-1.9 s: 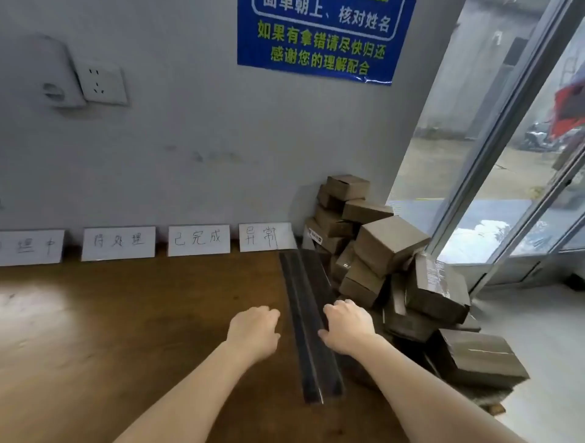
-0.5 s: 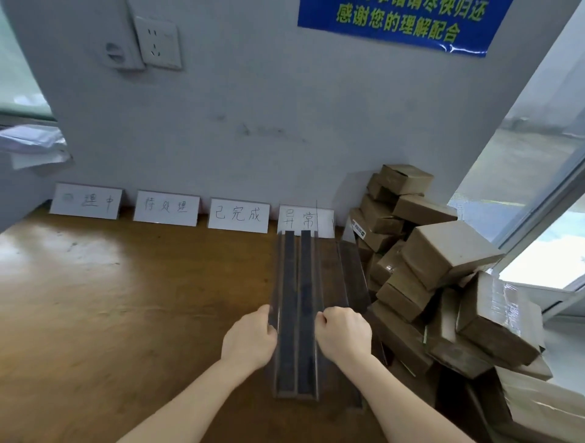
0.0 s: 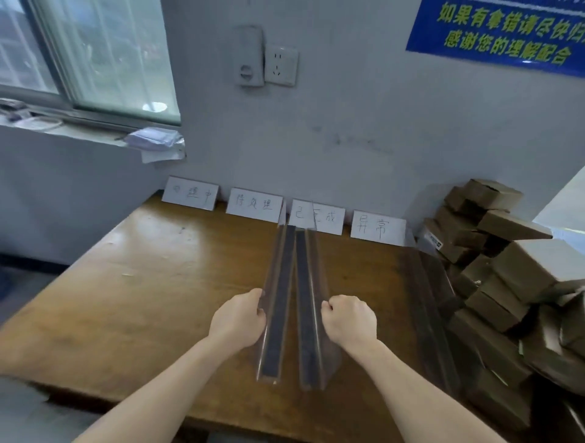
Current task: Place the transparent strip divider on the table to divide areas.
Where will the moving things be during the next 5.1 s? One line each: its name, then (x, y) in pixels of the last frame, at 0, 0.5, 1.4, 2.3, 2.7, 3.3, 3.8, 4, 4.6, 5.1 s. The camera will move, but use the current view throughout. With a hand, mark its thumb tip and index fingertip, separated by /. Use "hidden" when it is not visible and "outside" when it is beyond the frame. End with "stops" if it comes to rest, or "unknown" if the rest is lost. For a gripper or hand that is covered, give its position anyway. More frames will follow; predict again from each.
transparent strip divider: (276, 301) (167, 291) (114, 260) (100, 248) (101, 250) (105, 250) stops
transparent strip divider: (312, 306) (224, 299) (171, 268) (163, 265) stops
left hand: (258, 302)/(262, 283) (147, 294)/(157, 281) (83, 259)/(97, 248) (60, 251)/(75, 245) (62, 250)/(76, 241) (56, 252)/(68, 247) (62, 251)/(70, 245) (62, 249)/(66, 248) (51, 254)/(62, 250) (55, 254)/(64, 248)
right hand: (329, 295)/(332, 317) (236, 285)/(236, 307) (171, 262)/(174, 277) (157, 273)/(161, 280) (158, 269)/(164, 275) (158, 274)/(158, 279) (157, 273)/(161, 276) (153, 272)/(162, 274) (155, 274)/(160, 271) (157, 275)/(161, 273)

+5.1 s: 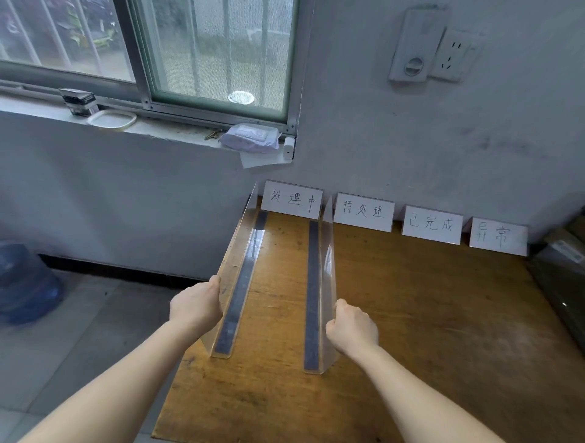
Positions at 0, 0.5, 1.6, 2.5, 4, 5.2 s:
left hand: (213, 294)/(217, 286) (218, 290)/(216, 284) (269, 267)/(269, 258) (476, 323)/(471, 305) outside outside/(568, 339)
right hand: (336, 317)/(334, 313) (334, 317)/(336, 307) (364, 293)/(374, 281) outside outside outside

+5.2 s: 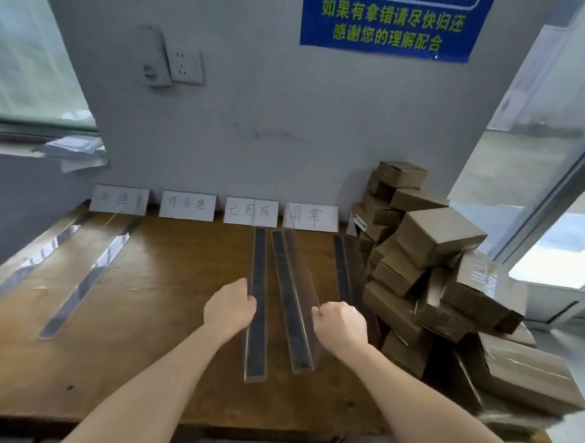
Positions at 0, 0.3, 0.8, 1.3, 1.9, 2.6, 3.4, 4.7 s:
transparent strip divider: (256, 301) (209, 300) (182, 296) (187, 289) (192, 285) stops
transparent strip divider: (293, 300) (254, 294) (227, 291) (236, 288) (248, 284) (255, 282) stops
left hand: (247, 288)/(246, 277) (192, 285)/(195, 282) (158, 281)/(165, 278) (164, 279)/(169, 279) (170, 274)/(173, 272) (170, 279)/(174, 270) (166, 282)/(173, 271) (166, 281)/(168, 276)
right hand: (315, 301)/(316, 311) (273, 294)/(276, 310) (242, 296)/(245, 312) (252, 305)/(256, 310) (262, 303)/(264, 303) (269, 297)/(274, 301) (274, 302)/(278, 302) (265, 295)/(277, 301)

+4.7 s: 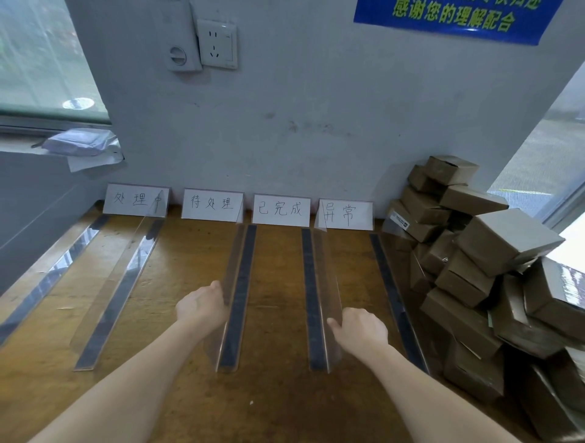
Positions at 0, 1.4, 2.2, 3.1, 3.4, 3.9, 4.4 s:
transparent strip divider: (318, 298) (320, 297) (326, 294) (336, 293) stops
left hand: (217, 299)/(216, 292) (312, 296)/(310, 277) (332, 305)/(329, 305) (339, 306)/(344, 311) (341, 303)/(343, 308) (341, 305)/(337, 300) (345, 309)/(343, 313)
right hand: (330, 312)/(340, 317) (337, 315)/(340, 302) (417, 300)/(415, 291) (432, 311)/(430, 298) (431, 306)/(428, 295) (425, 307)/(430, 290) (426, 309)/(432, 297)

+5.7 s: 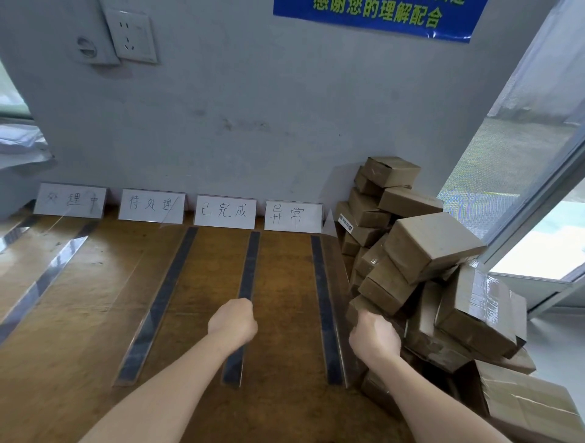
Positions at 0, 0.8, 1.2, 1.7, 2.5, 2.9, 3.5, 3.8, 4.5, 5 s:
left hand: (246, 318)/(250, 325) (252, 317)/(253, 323) (249, 317)/(252, 321) (249, 318)/(253, 320) (252, 321)/(254, 323) (255, 314)/(254, 312) (273, 315)/(260, 318) (270, 331)/(262, 319) (257, 330)/(258, 336) (258, 332)/(258, 335)
right hand: (356, 326)/(354, 319) (352, 327)/(351, 321) (350, 328)/(349, 320) (349, 321)/(352, 316) (347, 310)/(356, 298) (341, 308)/(351, 294) (311, 311)/(313, 305) (275, 312)/(276, 305) (257, 311)/(258, 301) (256, 314)/(257, 302)

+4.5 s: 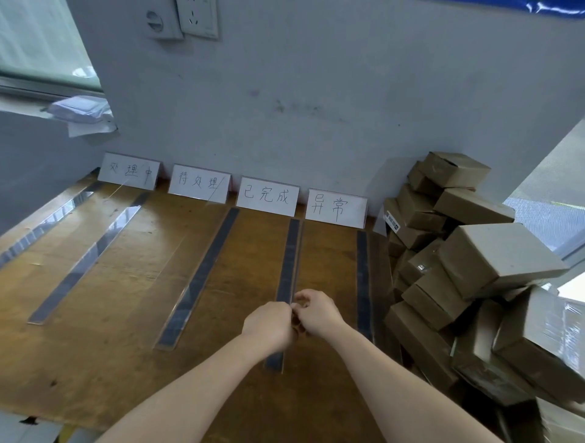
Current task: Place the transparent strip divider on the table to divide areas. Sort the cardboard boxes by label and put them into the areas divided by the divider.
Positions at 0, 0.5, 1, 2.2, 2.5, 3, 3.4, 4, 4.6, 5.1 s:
transparent strip divider: (287, 289) (286, 290) (286, 290) (297, 304) stops
cardboard box with pink label: (543, 340) (543, 340) (543, 340) (543, 340) (543, 340) (543, 340) (571, 342) (561, 309) (549, 299) (480, 267)
cardboard box with green label: (558, 426) (558, 426) (558, 426) (558, 426) (558, 426) (558, 426) (553, 436) outside outside (539, 299)
left hand: (291, 321)/(291, 326) (292, 323)/(291, 326) (301, 324)/(293, 319) (392, 265)/(390, 248) (487, 294)/(482, 268) outside/(551, 310) outside/(551, 317) (560, 307)/(561, 310) (538, 298)/(555, 290) (518, 326)/(477, 282)
right hand: (293, 302)/(294, 291) (291, 304)/(293, 292) (298, 300)/(301, 291) (444, 281)/(455, 269) (548, 323)/(560, 300) outside outside/(572, 406) outside outside outside/(576, 295)

